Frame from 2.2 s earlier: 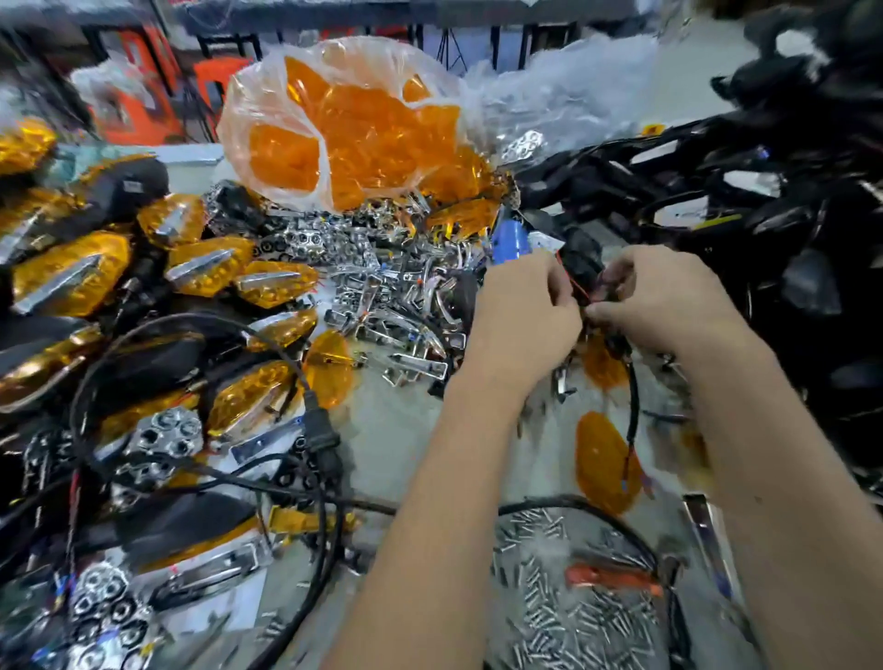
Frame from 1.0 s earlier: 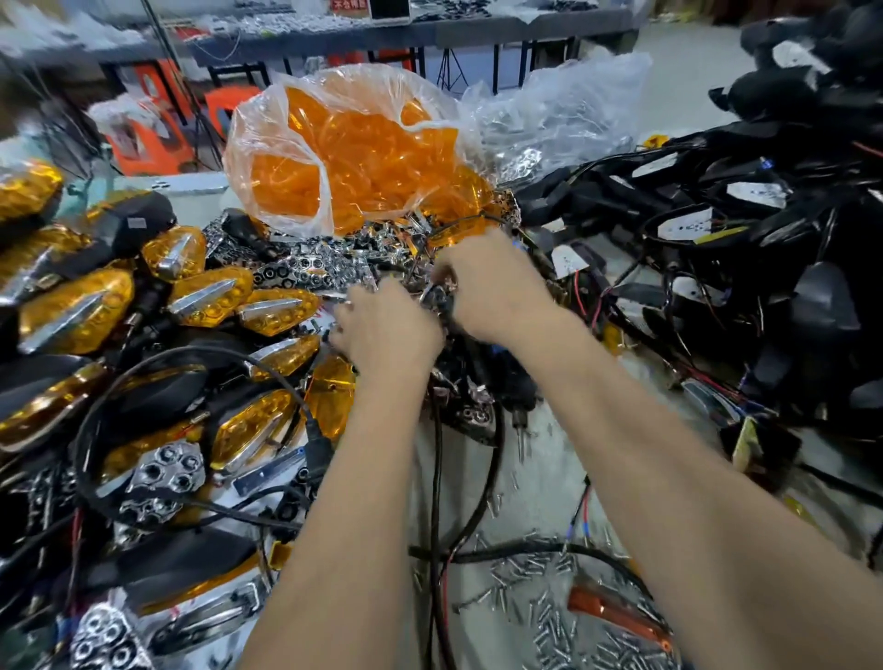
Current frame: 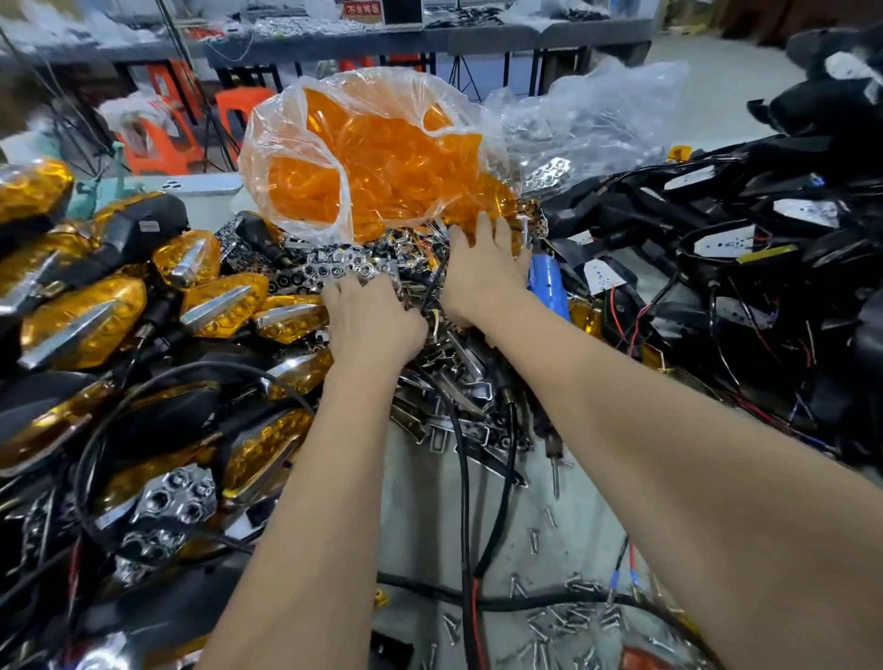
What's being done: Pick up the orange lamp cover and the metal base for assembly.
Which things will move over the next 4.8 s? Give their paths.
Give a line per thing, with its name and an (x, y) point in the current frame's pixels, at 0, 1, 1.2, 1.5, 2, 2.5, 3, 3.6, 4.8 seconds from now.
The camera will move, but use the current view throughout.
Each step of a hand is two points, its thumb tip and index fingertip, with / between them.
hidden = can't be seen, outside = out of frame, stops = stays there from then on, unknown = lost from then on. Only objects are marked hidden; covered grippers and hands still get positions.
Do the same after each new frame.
orange lamp cover: hidden (388, 289) (342, 293) (378, 325) (510, 386) (443, 397) (339, 352) (334, 318) (382, 340)
left hand: (411, 308)/(382, 287) (394, 261)/(411, 291) (360, 297)/(363, 304) (407, 345)/(379, 308) (500, 347)/(529, 346) (426, 339)/(451, 330) (327, 337)/(310, 310) (333, 299)/(346, 325) (374, 328)/(375, 314)
right hand: (461, 298)/(461, 229) (413, 313)/(396, 303) (394, 314)/(404, 318) (428, 334)/(440, 341) (572, 453)/(581, 460) (515, 393)/(517, 400) (468, 342)/(443, 328) (410, 374)/(401, 360) (464, 319)/(457, 322)

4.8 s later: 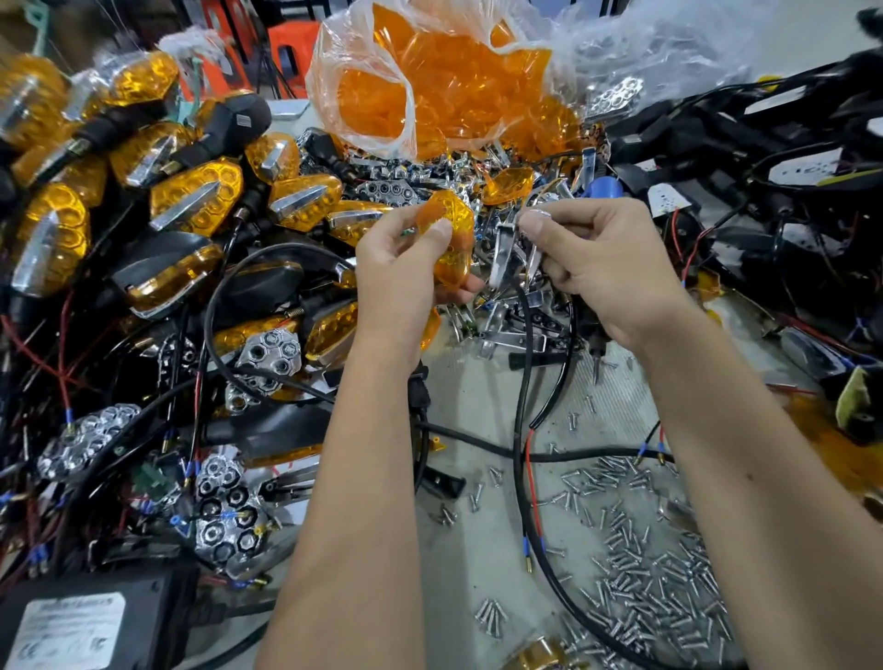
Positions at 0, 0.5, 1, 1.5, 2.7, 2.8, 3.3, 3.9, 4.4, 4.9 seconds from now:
orange lamp cover: (447, 238) (479, 236) (485, 234) (499, 248) (493, 263) (494, 265) (496, 271) (497, 254) (510, 266) (521, 259)
chrome trim strip: (534, 249) (532, 225) (535, 219) (524, 237) (513, 252) (512, 254) (509, 257) (513, 243) (519, 248) (531, 236)
left hand: (441, 224)/(443, 212) (469, 248)/(474, 212) (465, 242)/(471, 212) (481, 245)/(490, 214) (479, 248)/(498, 229) (481, 250)/(498, 234) (485, 248)/(503, 232) (520, 252)/(504, 225) (525, 265)/(502, 242) (493, 261)/(506, 249)
right hand: (527, 220)/(519, 223) (540, 195)/(498, 195) (543, 199)/(526, 186) (521, 207)/(519, 199) (509, 220)/(520, 223) (505, 220)/(521, 218) (502, 219)/(515, 222) (512, 211)/(522, 217) (512, 216)/(530, 225) (532, 197)/(536, 207)

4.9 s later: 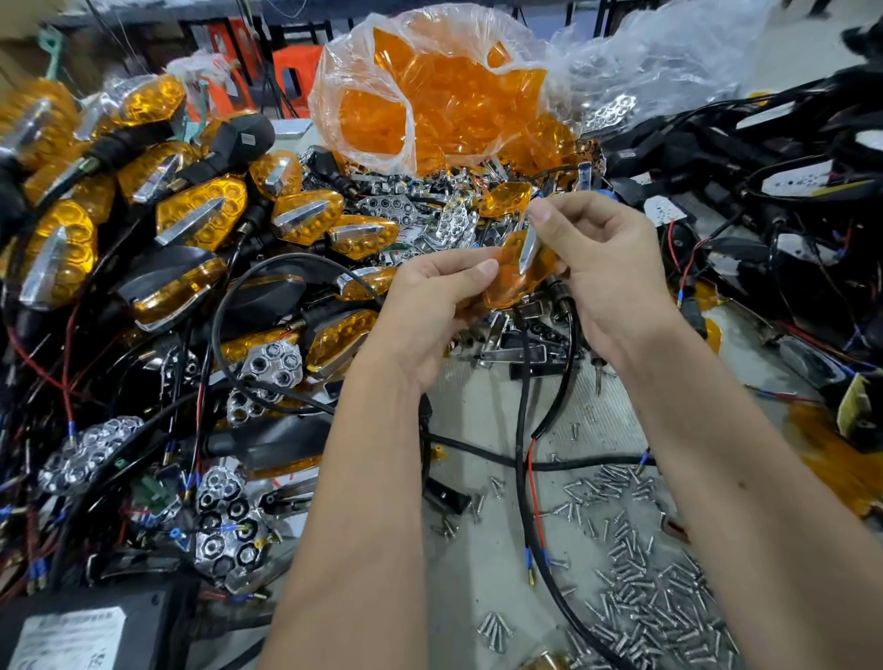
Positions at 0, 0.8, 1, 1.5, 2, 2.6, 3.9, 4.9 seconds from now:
orange lamp cover: (519, 269) (505, 274) (502, 272) (498, 265) (496, 270) (503, 281) (485, 230) (481, 242)
chrome trim strip: (528, 247) (515, 251) (513, 255) (512, 246) (504, 253) (506, 260) (513, 236) (514, 249)
left hand: (491, 272)/(505, 261) (488, 258)/(496, 271) (483, 255)/(494, 270) (480, 245)/(490, 263) (475, 263)/(489, 267) (497, 253)/(494, 276) (489, 253)/(485, 216) (487, 260)/(476, 235)
right hand: (528, 209)/(532, 219) (527, 217)/(534, 232) (524, 220)/(529, 235) (529, 212)/(537, 229) (514, 224)/(531, 239) (503, 234)/(525, 245) (508, 254)/(510, 214) (499, 261)/(512, 231)

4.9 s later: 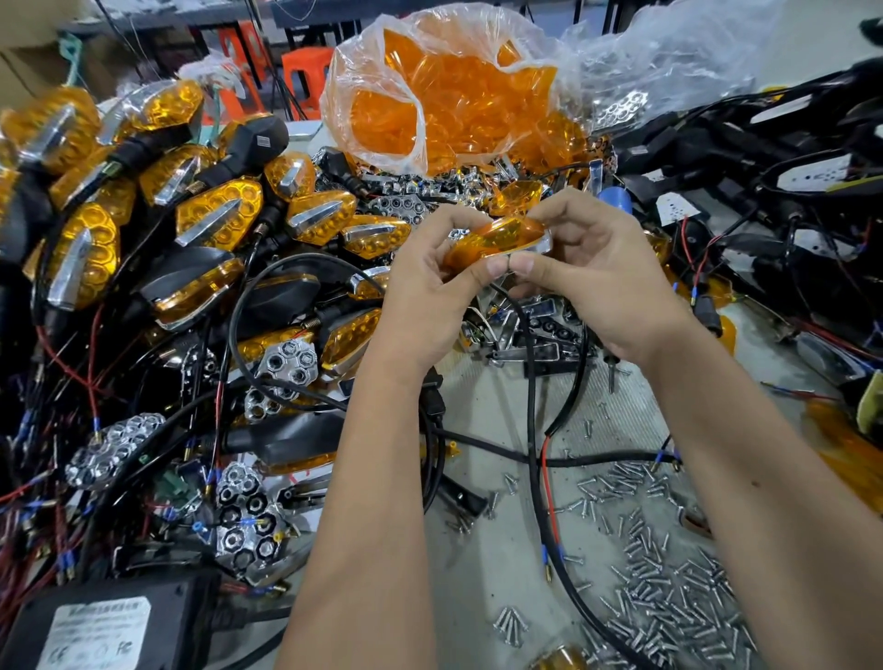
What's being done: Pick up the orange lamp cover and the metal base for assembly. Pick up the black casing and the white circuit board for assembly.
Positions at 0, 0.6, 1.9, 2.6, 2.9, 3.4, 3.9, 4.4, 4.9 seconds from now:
orange lamp cover: (494, 240) (489, 239) (577, 262) (567, 251) (518, 228) (514, 278) (639, 376) (629, 386) (629, 386)
chrome trim strip: (527, 247) (518, 246) (586, 279) (585, 261) (526, 244) hidden hidden hidden hidden
black casing with white circuit board: (677, 210) (677, 210) (677, 210) (677, 210) (677, 210) (677, 210) (689, 212) (677, 235) (692, 239)
left hand: (500, 259)/(489, 234) (505, 265)/(485, 253) (586, 295)/(572, 271) (562, 280)/(556, 262) (504, 251)/(494, 220) (500, 262)/(504, 250) (645, 343)/(664, 316) (638, 265)/(650, 250) (635, 219)/(631, 214)
right hand: (512, 259)/(525, 229) (526, 222)/(519, 203) (661, 144)/(633, 250) (618, 159)/(591, 248) (525, 241)/(541, 222) (520, 291)/(520, 274) (669, 224)/(683, 246) (657, 206)/(664, 175) (636, 181)/(640, 193)

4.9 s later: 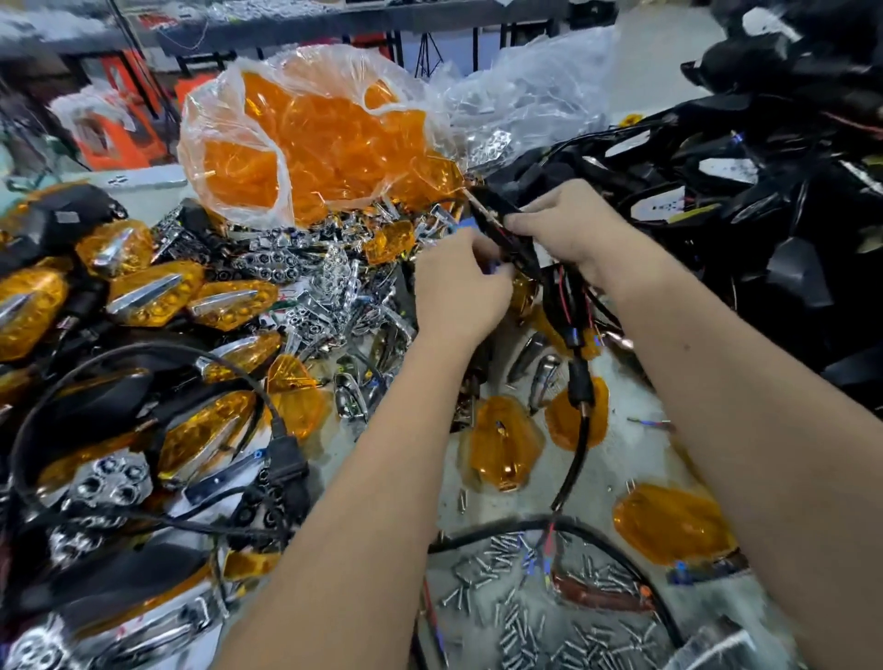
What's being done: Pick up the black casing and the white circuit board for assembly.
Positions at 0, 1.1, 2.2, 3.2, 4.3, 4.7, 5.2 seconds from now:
black casing with white circuit board: (517, 249) (179, 263) (354, 350) (391, 318) (375, 329) (372, 324) (367, 325)
black casing with white circuit board: (559, 276) (533, 257) (511, 296) stops
left hand: (501, 262)/(498, 257) (183, 234)/(190, 256) (303, 297)/(380, 354) (392, 361)/(400, 343) (372, 323)/(385, 350) (371, 319)/(385, 335) (367, 324)/(372, 346)
right hand: (502, 222)/(509, 232) (513, 267)/(505, 224) (351, 338)/(340, 321) (392, 276)/(404, 266) (372, 286)/(379, 298) (371, 283)/(369, 291) (358, 287)/(367, 296)

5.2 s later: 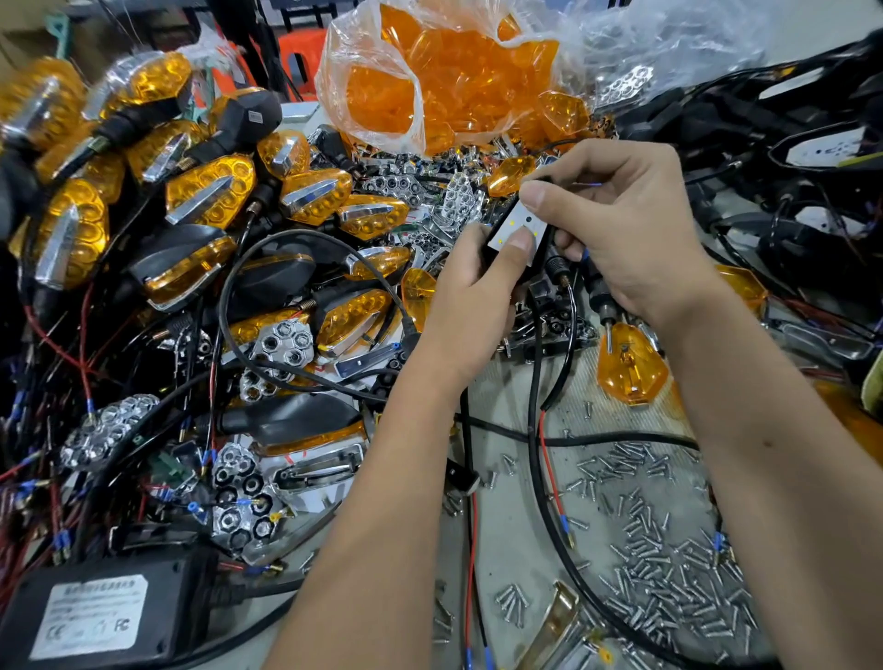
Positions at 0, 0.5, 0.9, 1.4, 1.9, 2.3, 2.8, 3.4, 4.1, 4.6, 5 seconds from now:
black casing with white circuit board: (519, 231) (516, 230) (541, 230) (525, 242) (524, 243) (522, 245) (526, 245) (516, 251) (512, 251) (510, 248) (526, 271)
left hand: (516, 232)/(511, 258) (513, 238)/(503, 256) (530, 244)/(517, 259) (523, 257)/(490, 256) (521, 260)/(492, 257) (521, 262)/(500, 257) (523, 253)/(520, 245) (524, 267)/(505, 239) (524, 265)/(487, 248) (513, 260)/(490, 243) (521, 255)/(521, 252)
right hand: (522, 188)/(531, 197) (522, 188)/(526, 191) (549, 192)/(550, 195) (531, 204)/(534, 211) (530, 203)/(534, 211) (524, 202)/(535, 209) (528, 201)/(533, 213) (518, 207)/(535, 218) (519, 208)/(530, 217) (512, 206)/(519, 213) (520, 232)/(524, 233)

